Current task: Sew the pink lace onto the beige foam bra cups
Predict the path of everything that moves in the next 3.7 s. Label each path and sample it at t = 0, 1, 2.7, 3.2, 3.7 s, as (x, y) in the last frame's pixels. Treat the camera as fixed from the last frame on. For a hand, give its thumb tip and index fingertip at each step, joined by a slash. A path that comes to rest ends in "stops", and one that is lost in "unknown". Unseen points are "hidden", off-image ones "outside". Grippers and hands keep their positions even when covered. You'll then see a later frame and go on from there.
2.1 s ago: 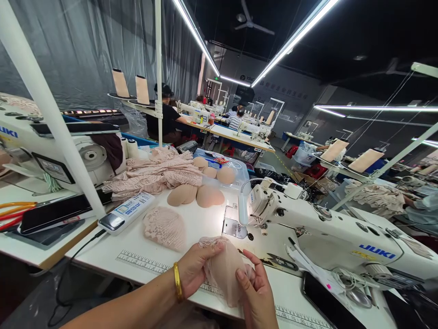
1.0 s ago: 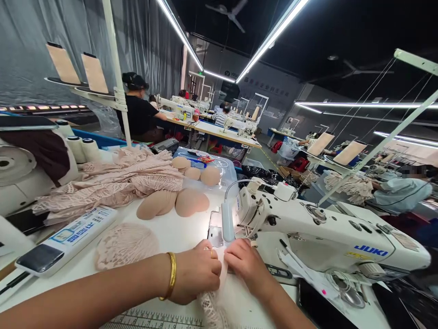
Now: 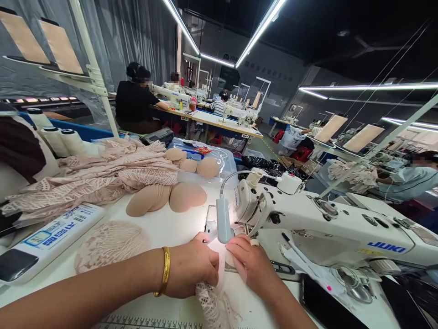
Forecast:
beige foam cup with pink lace: (218, 279) (220, 272) (227, 255) (228, 250) (222, 246)
left hand: (202, 284)/(201, 290) (200, 274)/(203, 280) unknown
right hand: (237, 252)/(225, 253) (238, 252)/(226, 250) (244, 254)/(231, 250) (244, 243)/(234, 240) (239, 251)/(232, 240)

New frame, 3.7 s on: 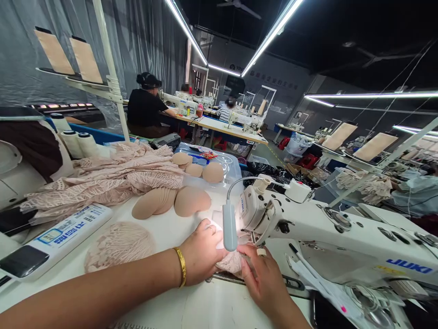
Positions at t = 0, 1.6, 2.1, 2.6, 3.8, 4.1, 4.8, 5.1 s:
beige foam cup with pink lace: (227, 254) (226, 269) (225, 262) (228, 259) (229, 257) stops
right hand: (245, 261)/(238, 248) (248, 259)/(231, 251) (247, 262)/(229, 255) (249, 259)/(230, 248) (249, 258)/(232, 242) (250, 258)/(236, 243) (254, 252)/(245, 247) (251, 256)/(240, 251)

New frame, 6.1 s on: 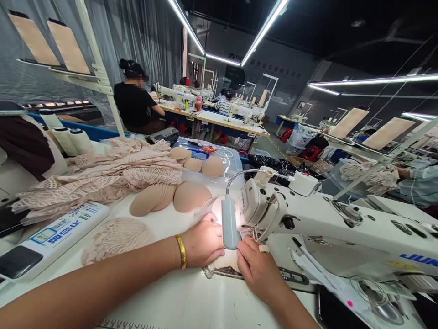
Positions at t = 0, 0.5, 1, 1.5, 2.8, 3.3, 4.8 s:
pink lace piece: (118, 241) (118, 241) (113, 283) outside (182, 305) (173, 325) (206, 235)
beige foam bra cup: (192, 196) (192, 196) (192, 196) (192, 196) (174, 213) outside (210, 237)
left hand: (223, 250)/(223, 248) outside/(201, 316) (113, 321)/(113, 319) outside/(136, 306) (171, 215)/(165, 214) outside/(197, 279) (212, 251)/(208, 259)

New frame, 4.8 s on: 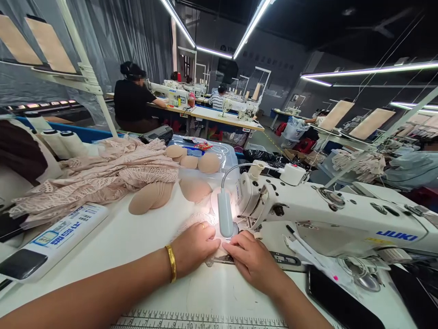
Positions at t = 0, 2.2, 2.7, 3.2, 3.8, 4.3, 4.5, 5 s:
pink lace piece: (204, 228) (214, 231) (192, 216) (183, 277) (184, 297) (180, 281) (181, 281) (186, 278)
beige foam bra cup: (209, 230) (216, 231) (198, 219) (184, 288) (183, 306) (194, 298) (197, 297) (203, 296)
left hand: (211, 242)/(207, 250) (217, 235)/(220, 235) (200, 230)/(213, 232) unknown
right hand: (237, 252)/(222, 247) (242, 245)/(229, 243) (230, 245)/(224, 236) (192, 321)/(193, 282) (201, 309)/(220, 258) (209, 300)/(228, 253) (209, 301)/(228, 254) (213, 297)/(231, 254)

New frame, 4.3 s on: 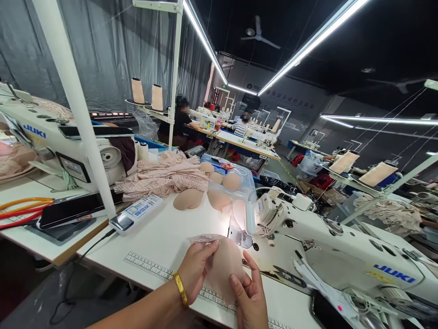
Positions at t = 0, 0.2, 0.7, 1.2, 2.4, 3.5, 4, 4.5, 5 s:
pink lace piece: (216, 256) (216, 256) (220, 255) (223, 254) (244, 277) (245, 273) (240, 264) (240, 259) (240, 255)
beige foam bra cup: (227, 267) (228, 266) (232, 267) (235, 266) (244, 259) (245, 257) (241, 252) (242, 251) (242, 249)
left hand: (223, 238)/(225, 243) (224, 240)/(227, 244) (232, 243)/(234, 244) (236, 242)/(237, 244) (232, 267)/(232, 273) (232, 261)/(234, 266) (229, 245)/(230, 249) (229, 243)/(232, 247) (233, 244)/(236, 244)
right hand: (235, 272)/(245, 253) (235, 274)/(245, 254) (238, 272)/(247, 255) (236, 273)/(249, 255) (254, 250)/(243, 251) unknown

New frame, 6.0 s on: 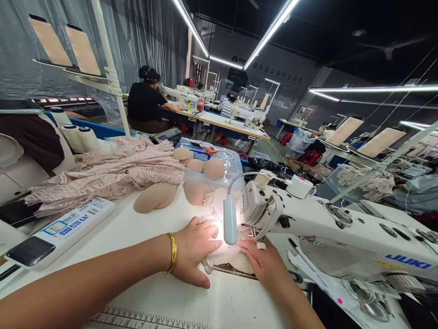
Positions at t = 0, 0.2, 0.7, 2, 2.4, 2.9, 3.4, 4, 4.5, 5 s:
pink lace piece: (229, 253) (229, 252) (225, 247) (227, 247) (227, 247) (230, 248) (221, 235) (217, 215) (213, 194) (186, 215)
beige foam bra cup: (231, 253) (232, 253) (229, 251) (231, 251) (231, 251) (232, 252) (222, 236) (219, 216) (215, 195) (193, 216)
left hand: (208, 288)/(211, 254) (200, 279)/(210, 260) (210, 245)/(218, 250) (213, 241)/(220, 246) (211, 242)/(221, 247) (214, 244)/(217, 246) (218, 264)/(212, 264) (222, 245)/(219, 247) (227, 194)/(224, 192) (208, 233)/(208, 240)
right hand: (247, 248)/(239, 248) (250, 252)/(240, 252) (240, 249)/(231, 242) (250, 241)/(245, 241) (249, 242)/(246, 244) (249, 245)/(244, 246) (238, 264)/(231, 272) (241, 250)/(231, 246) (241, 247)/(233, 242) (241, 245)/(233, 240)

